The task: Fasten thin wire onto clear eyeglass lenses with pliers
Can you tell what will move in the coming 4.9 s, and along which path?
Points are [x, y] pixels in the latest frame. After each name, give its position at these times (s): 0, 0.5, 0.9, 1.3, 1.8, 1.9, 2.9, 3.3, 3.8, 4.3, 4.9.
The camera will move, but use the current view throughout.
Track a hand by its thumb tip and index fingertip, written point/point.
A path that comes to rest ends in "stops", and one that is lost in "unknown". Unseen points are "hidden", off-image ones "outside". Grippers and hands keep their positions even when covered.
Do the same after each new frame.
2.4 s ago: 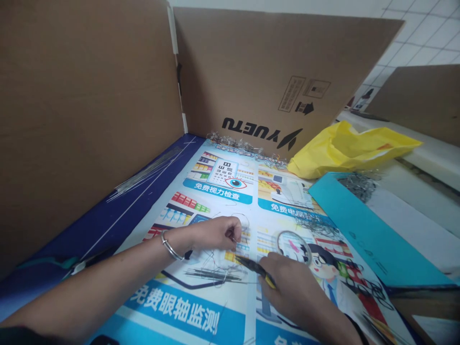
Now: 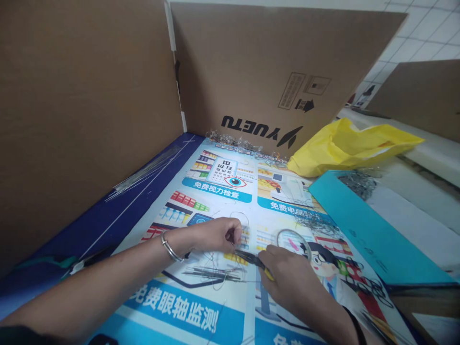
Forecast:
yellow-handled pliers: [254, 261] [255, 259] [255, 256] [254, 255] stops
left hand: [232, 254]/[238, 243] [233, 253]/[237, 242] [234, 250]/[239, 242] [234, 247]/[239, 238] [234, 245]/[237, 237] [234, 244]/[237, 237] [233, 249]/[237, 238] [238, 241]/[238, 237] [239, 246]/[236, 241] [238, 247]/[236, 247] [231, 245]/[236, 245]
right hand: [267, 267]/[265, 270] [268, 265]/[266, 270] [266, 262]/[264, 267] [264, 262]/[262, 265] stops

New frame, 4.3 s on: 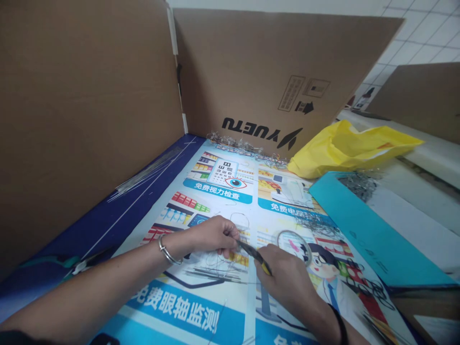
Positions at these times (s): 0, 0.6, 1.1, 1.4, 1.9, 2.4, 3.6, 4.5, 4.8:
right hand: [263, 260]/[261, 263] [263, 259]/[261, 263] [262, 259]/[262, 262] [262, 259]/[262, 263] [264, 259]/[264, 261] [269, 266]/[265, 265] [273, 267]/[269, 269] [273, 266]/[267, 268] [276, 269]/[269, 270]

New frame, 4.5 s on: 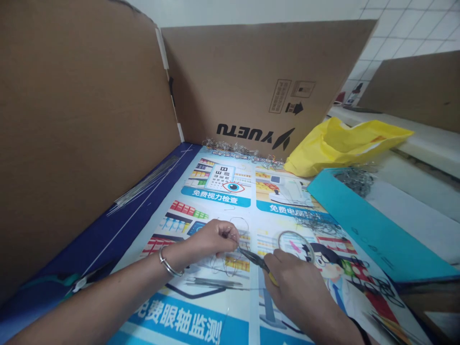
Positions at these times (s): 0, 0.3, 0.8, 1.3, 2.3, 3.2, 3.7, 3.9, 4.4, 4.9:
clear eyeglass lenses with thin wire: [236, 246] [238, 246] [237, 247] [237, 248] [236, 252] [235, 252] [235, 255] stops
left hand: [237, 247]/[237, 245] [236, 248]/[237, 246] [234, 247]/[234, 245] [233, 249]/[237, 249] [229, 258]/[236, 258] [229, 259]/[234, 261] [228, 262]/[234, 265] [227, 262]/[234, 265] [227, 264]/[233, 268] [227, 268]/[235, 269]
right hand: [274, 269]/[269, 273] [278, 272]/[270, 274] [278, 270]/[272, 272] [278, 271]/[271, 273] [276, 264]/[271, 271] [263, 274]/[266, 282] [268, 271]/[266, 275] [270, 272]/[268, 275] [272, 271]/[270, 274] [268, 263]/[267, 270]

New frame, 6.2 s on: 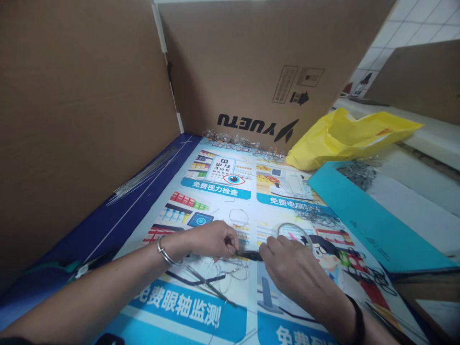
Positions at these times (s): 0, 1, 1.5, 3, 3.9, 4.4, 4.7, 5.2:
yellow-handled pliers: [254, 256] [255, 256] [253, 257] [257, 250] [260, 247] [260, 246] [260, 249] [260, 252]
clear eyeglass lenses with thin wire: [236, 248] [237, 247] [236, 247] [241, 237] stops
left hand: [230, 257]/[235, 256] [227, 256]/[236, 255] [229, 256]/[235, 257] [237, 239]/[240, 242] [233, 235]/[240, 241] [231, 240]/[241, 243] [232, 241]/[241, 246] [233, 244]/[242, 249]
right hand: [272, 256]/[269, 261] [276, 261]/[271, 264] [275, 266]/[271, 269] [280, 256]/[274, 260] [281, 252]/[277, 256] [283, 250]/[276, 250] [285, 253]/[278, 256] [285, 258]/[278, 261]

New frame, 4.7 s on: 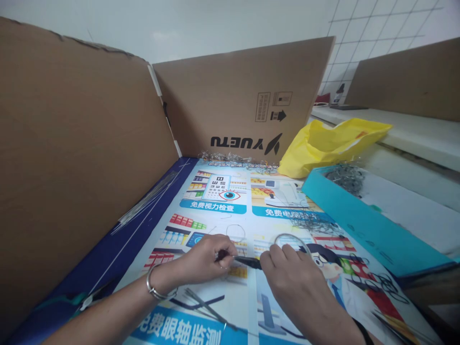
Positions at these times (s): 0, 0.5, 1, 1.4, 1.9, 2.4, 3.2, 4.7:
yellow-handled pliers: [253, 263] [254, 266] [254, 257] [266, 244] [268, 241] [259, 251] [253, 235] [261, 237]
clear eyeglass lenses with thin wire: [234, 251] [235, 252] [234, 250] [231, 236] [231, 236] [226, 234] [233, 238] [237, 242]
left hand: [225, 257]/[235, 261] [227, 260]/[235, 264] [230, 254]/[232, 256] [228, 233]/[225, 233] [227, 228]/[224, 232] [216, 217]/[217, 224] [227, 226]/[226, 238] [229, 233]/[227, 244]
right hand: [278, 264]/[270, 269] [279, 270]/[272, 274] [270, 262]/[268, 265] [260, 250]/[260, 253] [263, 247]/[257, 239] [255, 258]/[251, 241] [241, 244]/[242, 236] [250, 244]/[251, 247]

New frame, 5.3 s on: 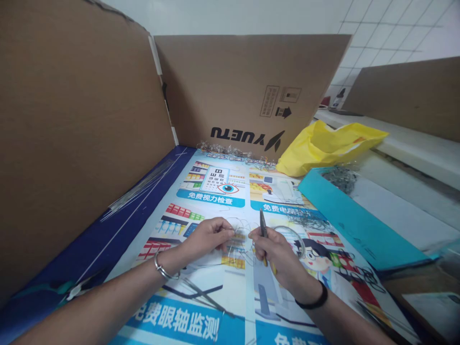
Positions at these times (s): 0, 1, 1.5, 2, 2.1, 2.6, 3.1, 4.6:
yellow-handled pliers: [264, 233] [264, 233] [264, 233] [264, 232] [264, 232] [263, 233] [257, 235] [241, 214]
left hand: [235, 232]/[231, 236] [238, 253]/[236, 236] [238, 250]/[236, 237] [238, 246]/[236, 236] [238, 247]/[236, 236] [232, 228]/[229, 233] [233, 232]/[228, 239] [245, 213]/[239, 231]
right hand: [254, 236]/[253, 238] [253, 235]/[253, 236] [253, 235]/[253, 237] [253, 235]/[253, 238] [254, 235]/[252, 237] [252, 237]/[253, 240] [247, 241]/[251, 246] [237, 228]/[239, 228]

